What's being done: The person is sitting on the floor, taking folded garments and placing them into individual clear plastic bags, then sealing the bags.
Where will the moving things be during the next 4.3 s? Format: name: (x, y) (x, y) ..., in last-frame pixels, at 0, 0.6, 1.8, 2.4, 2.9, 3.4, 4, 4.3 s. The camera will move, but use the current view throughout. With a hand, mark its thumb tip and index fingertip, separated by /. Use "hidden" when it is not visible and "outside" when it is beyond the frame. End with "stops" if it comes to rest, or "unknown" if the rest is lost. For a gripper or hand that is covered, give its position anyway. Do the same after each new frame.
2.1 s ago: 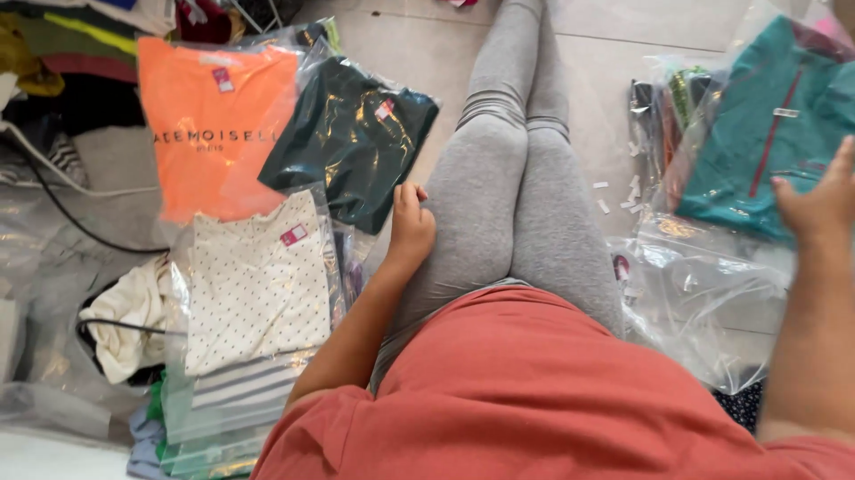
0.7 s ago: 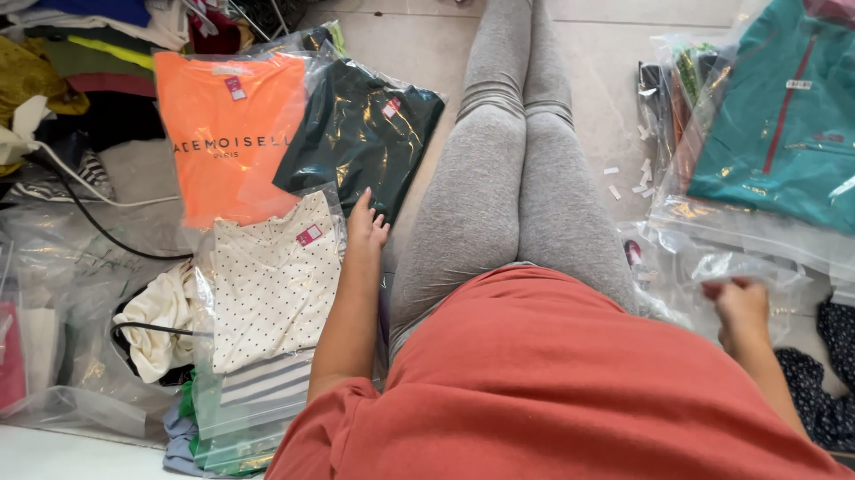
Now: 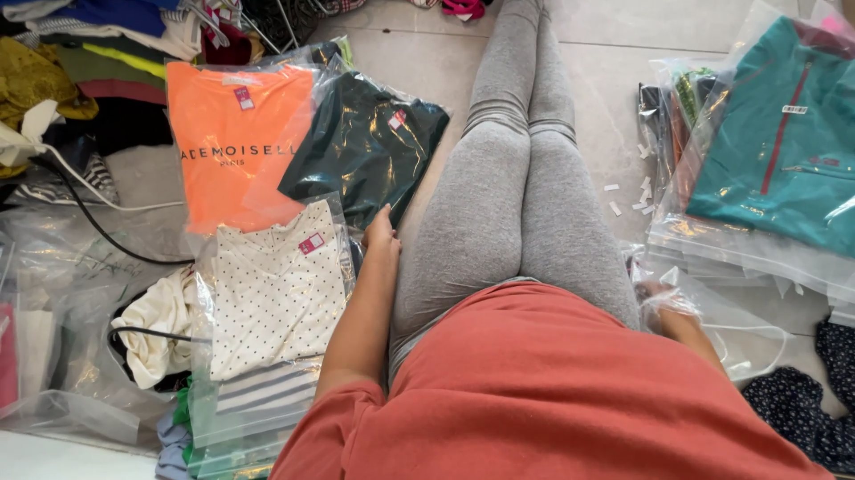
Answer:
dark green garment in clear bag: (365, 149) (383, 151) (512, 162) (531, 206) stops
small white number sticker: hidden hidden (581, 174) (555, 123) (530, 188) (528, 184) stops
left hand: (383, 204)/(383, 225) (401, 149)/(400, 148) (497, 216)/(498, 211) (543, 142)/(544, 110) (503, 180)/(501, 160) (502, 167)/(519, 169) (518, 181)/(521, 173) (519, 181)/(521, 174)
right hand: (639, 306)/(634, 299) (642, 298)/(643, 304) (584, 159)/(585, 161) (579, 88)/(580, 96) (530, 177)/(533, 176) (535, 173)/(536, 170) (531, 184)/(532, 165) (538, 176)/(533, 169)

